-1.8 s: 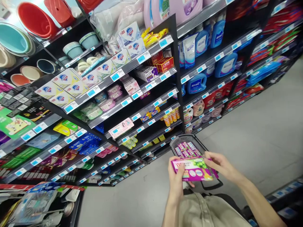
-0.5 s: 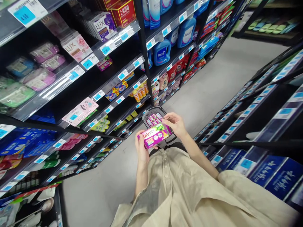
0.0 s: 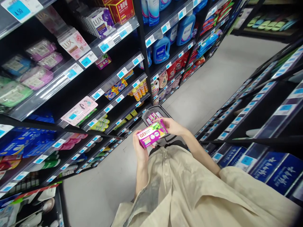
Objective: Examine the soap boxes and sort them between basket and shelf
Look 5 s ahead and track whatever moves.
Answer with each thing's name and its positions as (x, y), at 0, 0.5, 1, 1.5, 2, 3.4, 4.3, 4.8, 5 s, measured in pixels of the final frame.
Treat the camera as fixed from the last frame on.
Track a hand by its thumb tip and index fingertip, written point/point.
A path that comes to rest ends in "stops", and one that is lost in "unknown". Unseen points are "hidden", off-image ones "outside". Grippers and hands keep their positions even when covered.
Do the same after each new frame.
left hand: (136, 133)/(141, 132) (138, 131)/(142, 130) (155, 136)/(148, 124) (149, 132)/(145, 126) (149, 132)/(144, 127) (139, 132)/(146, 128) (139, 132)/(145, 130) (137, 131)/(145, 128) (143, 131)/(145, 129)

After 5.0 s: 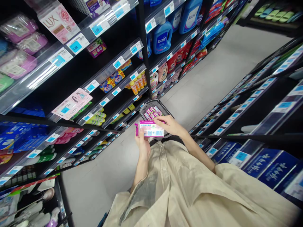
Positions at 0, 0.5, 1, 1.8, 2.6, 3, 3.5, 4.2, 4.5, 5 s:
purple and white soap pack: (151, 129) (150, 130) (151, 130) (154, 138) (154, 132) (156, 131) (153, 125) (162, 123) (169, 126) (163, 131)
left hand: (141, 127)/(143, 124) (148, 127)/(143, 125) (146, 127)/(141, 122) (155, 132)/(159, 129) (154, 132)/(156, 125) (154, 130)/(156, 126) (168, 127)/(171, 127) (179, 129)/(182, 131) (164, 116)/(165, 112) (161, 129)/(161, 128)
right hand: (154, 121)/(152, 125) (152, 123)/(151, 125) (152, 122)/(153, 126) (154, 142)/(150, 133) (151, 122)/(155, 129) (152, 126)/(150, 122) (164, 124)/(158, 118) (164, 122)/(163, 116) (165, 124)/(165, 119) (161, 129)/(159, 122)

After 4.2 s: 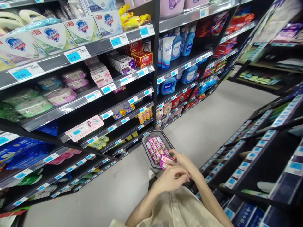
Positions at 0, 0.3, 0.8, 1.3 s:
purple and white soap pack: (167, 163) (174, 168) (167, 172) (155, 153)
left hand: (185, 176)/(189, 179) (169, 155)/(170, 151) (165, 170)/(165, 167) (151, 149)/(152, 148)
right hand: (169, 162)/(168, 154) (170, 164)/(170, 157) (165, 169)/(163, 160) (162, 152)/(162, 147)

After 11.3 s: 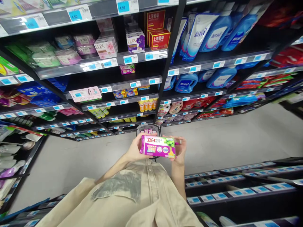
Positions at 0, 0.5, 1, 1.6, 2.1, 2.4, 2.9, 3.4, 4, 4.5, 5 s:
purple and white soap pack: (158, 146) (160, 146) (160, 147) (157, 145) (154, 142) (154, 140) (155, 141) (153, 142) stops
left hand: (153, 160)/(150, 136) (150, 162)/(150, 136) (144, 160)/(149, 135) (139, 151)/(145, 134) (138, 144)/(142, 130) (139, 140)/(141, 132) (142, 155)/(141, 132) (143, 152)/(136, 131) stops
right hand: (171, 159)/(176, 138) (173, 158)/(174, 136) (174, 160)/(171, 138) (171, 159)/(170, 139) (164, 155)/(168, 135) (163, 150)/(169, 134) (164, 152)/(171, 136) (162, 155)/(171, 137) (160, 158)/(169, 138) (160, 157)/(167, 137) (160, 157)/(167, 136)

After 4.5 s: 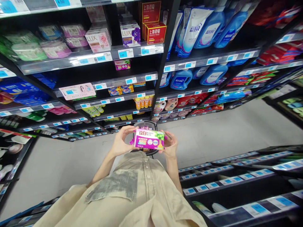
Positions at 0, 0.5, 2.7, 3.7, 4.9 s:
purple and white soap pack: (149, 139) (150, 139) (140, 143) stops
left hand: (139, 149)/(133, 128) (139, 148)/(134, 128) (142, 155)/(141, 137) (143, 153)/(140, 132) (144, 155)/(138, 133)
right hand: (158, 153)/(164, 132) (158, 153)/(164, 132) (146, 154)/(152, 131) (146, 152)/(151, 131) (146, 151)/(151, 132)

